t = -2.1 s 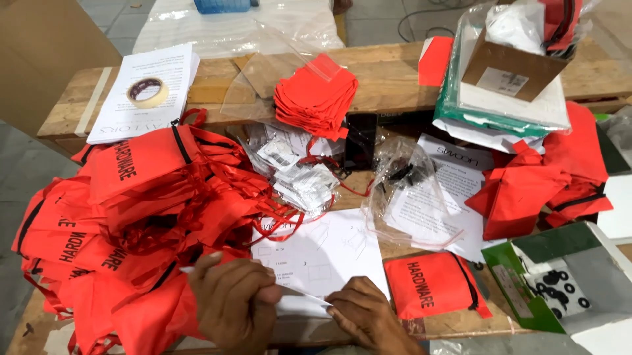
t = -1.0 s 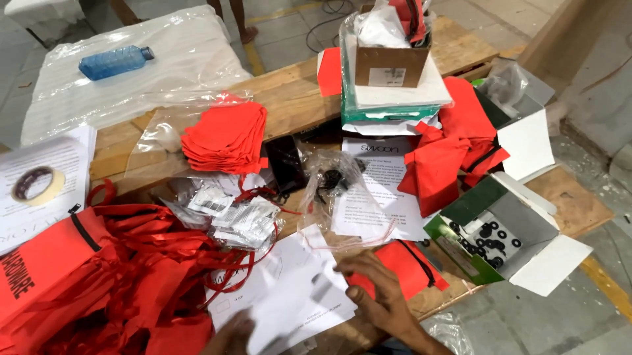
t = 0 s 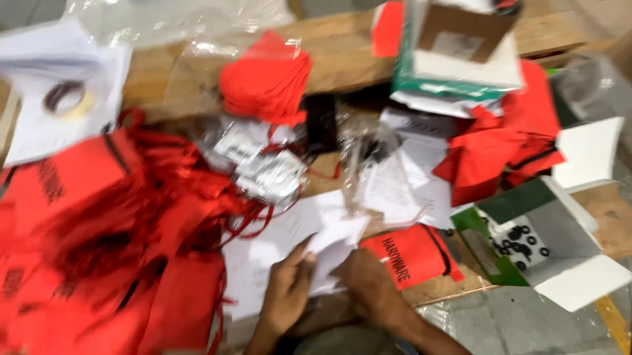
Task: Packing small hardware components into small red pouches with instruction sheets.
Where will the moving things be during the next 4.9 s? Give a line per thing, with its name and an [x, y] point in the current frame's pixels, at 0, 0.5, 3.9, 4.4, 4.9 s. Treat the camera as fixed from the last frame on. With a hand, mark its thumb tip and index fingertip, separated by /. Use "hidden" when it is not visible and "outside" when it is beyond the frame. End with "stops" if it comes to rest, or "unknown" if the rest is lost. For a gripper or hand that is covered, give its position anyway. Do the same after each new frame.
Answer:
folded white instruction sheet: [331, 251] [321, 249] hidden hidden [292, 256]
left hand: [308, 256]/[312, 238] [308, 257]/[324, 243] unknown
right hand: [341, 297]/[331, 278] [346, 251]/[325, 218] unknown

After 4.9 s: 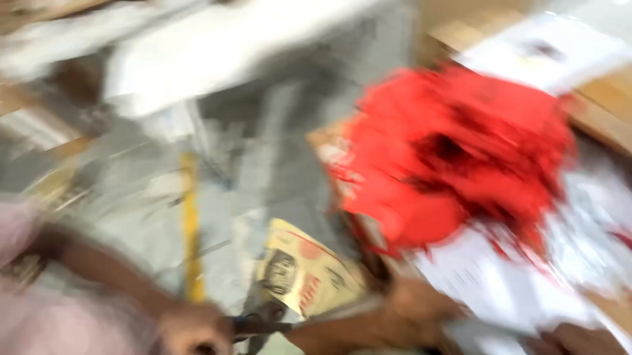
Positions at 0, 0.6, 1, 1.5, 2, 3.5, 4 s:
folded white instruction sheet: [489, 337] outside outside outside outside outside outside
left hand: [425, 302]/[439, 300] outside outside outside outside outside outside

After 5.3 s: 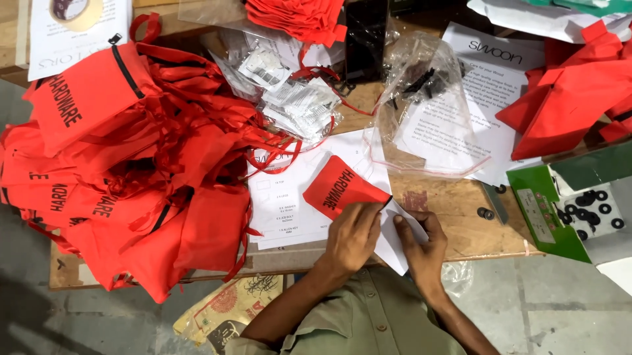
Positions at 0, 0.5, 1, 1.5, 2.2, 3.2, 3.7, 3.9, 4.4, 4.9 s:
folded white instruction sheet: [399, 237] [397, 226] [398, 220] [397, 217] [401, 220] [395, 188] [393, 190] [381, 181] [379, 202] [371, 198]
small red HARDWARE zip pouch: [346, 193] [352, 185] [352, 189] [346, 185] [354, 186] [346, 186] [346, 182] [340, 179] [339, 188] [333, 191]
left hand: [379, 217]/[381, 203] [374, 222]/[377, 206] [372, 235]/[372, 226] [357, 231]/[358, 212] [394, 202]/[400, 184] [383, 217]/[384, 203] [373, 215]/[375, 201] [372, 208]/[373, 192] [368, 217]/[367, 198] [364, 204]/[356, 173]
right hand: [401, 219]/[403, 217] [399, 212]/[409, 206] [401, 208]/[411, 205] [410, 229]/[401, 218] [409, 220]/[402, 200] [391, 200]/[393, 201] [391, 206]/[390, 214] [381, 203]/[376, 205] [369, 221]/[372, 219] [389, 221]/[380, 208]

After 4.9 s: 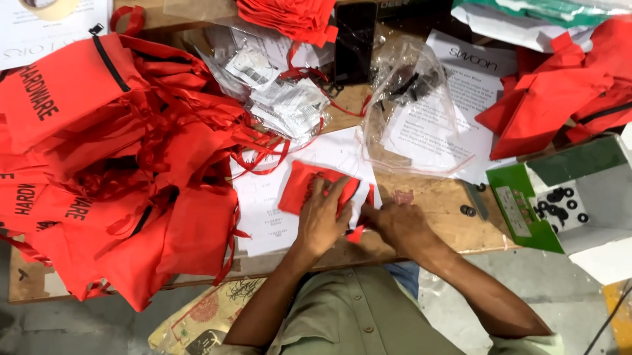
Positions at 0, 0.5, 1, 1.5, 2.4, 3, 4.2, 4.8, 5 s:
folded white instruction sheet: [358, 202] [356, 209] [354, 195] [361, 185] hidden hidden hidden hidden hidden
small red HARDWARE zip pouch: [321, 195] [320, 200] [321, 191] [328, 179] [328, 186] [345, 195] [332, 195] [328, 206] [339, 213]
left hand: [351, 207]/[345, 178] [353, 222]/[357, 198] [360, 245]/[351, 227] [355, 226]/[358, 213] [348, 232]/[352, 215] [362, 225]/[362, 218] [346, 227]/[352, 216] [334, 189]/[337, 186] [349, 220]/[356, 212]
right hand: [375, 225]/[366, 213] [376, 195]/[361, 185] [365, 217]/[364, 205] [372, 208]/[366, 195] [361, 222]/[365, 210] [365, 229]/[367, 228] [364, 229]/[372, 220] [357, 247]/[371, 226] [344, 250]/[376, 200]

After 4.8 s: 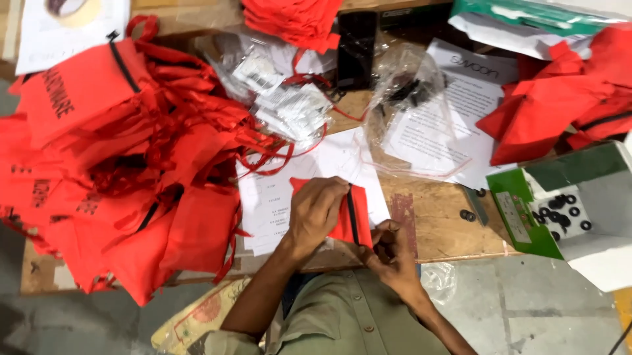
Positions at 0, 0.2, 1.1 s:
small red HARDWARE zip pouch: [334, 209] [344, 216] outside
left hand: [339, 191]/[342, 188] [354, 222]/[361, 213] [378, 251]/[383, 236]
right hand: [363, 251]/[377, 229] [350, 253]/[381, 202] outside

